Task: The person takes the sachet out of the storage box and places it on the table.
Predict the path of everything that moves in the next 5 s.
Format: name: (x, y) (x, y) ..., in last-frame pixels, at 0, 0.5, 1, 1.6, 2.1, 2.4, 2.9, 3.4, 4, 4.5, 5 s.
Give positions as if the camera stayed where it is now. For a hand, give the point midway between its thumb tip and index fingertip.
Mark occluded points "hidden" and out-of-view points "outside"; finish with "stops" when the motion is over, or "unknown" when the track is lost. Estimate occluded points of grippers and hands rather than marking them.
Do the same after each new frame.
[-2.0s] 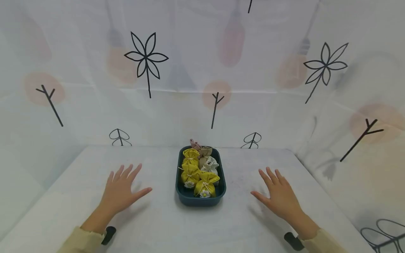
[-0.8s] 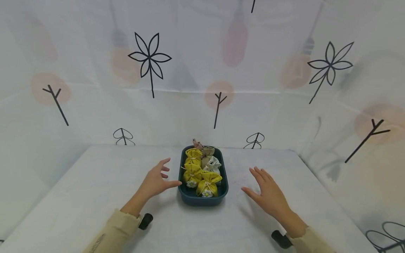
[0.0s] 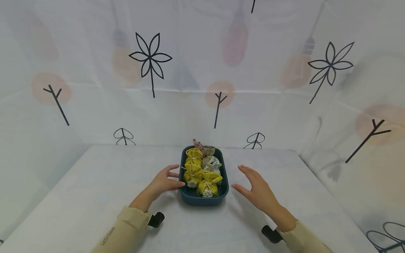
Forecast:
yellow sachet with white flower: (208, 186) (208, 186) (208, 186) (208, 186) (207, 188) (206, 188) (206, 187) (211, 182) (217, 175) (230, 167) (237, 164)
right hand: (241, 177) (233, 175) (228, 173) (219, 174) (215, 179) (216, 180) (217, 175) (222, 168) (230, 159) (244, 151) (251, 149)

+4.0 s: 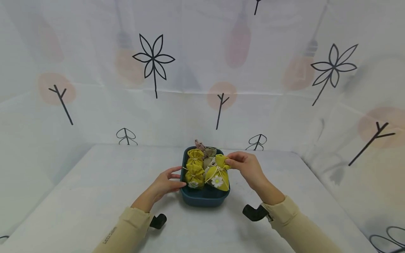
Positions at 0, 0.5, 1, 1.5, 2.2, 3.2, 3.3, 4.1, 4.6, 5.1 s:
yellow sachet with white flower: (218, 176) (231, 168) (238, 165) (240, 163) (236, 160) stops
right hand: (231, 160) (245, 152) (253, 150) (255, 149) (251, 149) (252, 152) (253, 151) (252, 152) (245, 154) (236, 155)

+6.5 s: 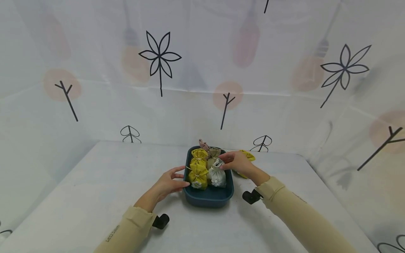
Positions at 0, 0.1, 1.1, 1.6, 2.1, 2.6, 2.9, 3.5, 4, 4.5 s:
white sachet: (217, 174) (217, 174) (217, 175) (219, 173) (223, 172) (232, 170) (239, 169) (251, 169) (261, 172) (264, 174)
right hand: (225, 163) (224, 164) (225, 164) (229, 160) (234, 157) (243, 156) (251, 155) (265, 154) (274, 157) (278, 159)

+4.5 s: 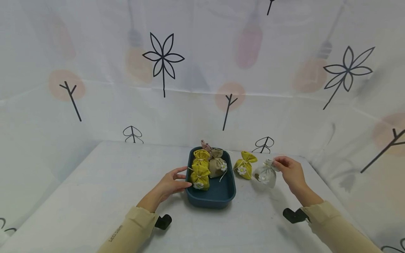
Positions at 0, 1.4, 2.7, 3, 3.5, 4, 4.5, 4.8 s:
white sachet: (266, 175) (265, 174) (257, 182) stops
right hand: (280, 161) (279, 161) (266, 160) (261, 159) (251, 156) (242, 152) (235, 147) (230, 146)

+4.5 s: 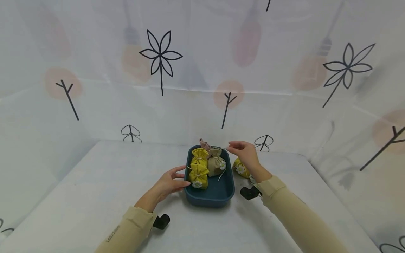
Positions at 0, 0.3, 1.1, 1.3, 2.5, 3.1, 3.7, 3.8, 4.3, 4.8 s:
beige sachet with white flower: (216, 164) (216, 164) (216, 165) (216, 165) (217, 159) (217, 156) (222, 159) (225, 160) (241, 167) (254, 173)
right hand: (234, 146) (229, 144) (221, 150) (222, 150) (226, 144) (229, 140) (237, 143) (239, 144) (257, 151) (270, 157)

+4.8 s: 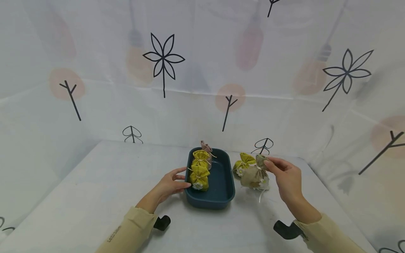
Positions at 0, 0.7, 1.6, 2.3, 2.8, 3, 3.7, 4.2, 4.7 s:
beige sachet with white flower: (254, 175) (248, 185) (246, 187) (244, 189) (244, 189) (244, 189) (244, 189) (244, 189) hidden
right hand: (270, 160) (264, 171) (259, 172) (260, 167) (256, 164) (253, 162) (239, 156) (229, 153) (223, 149)

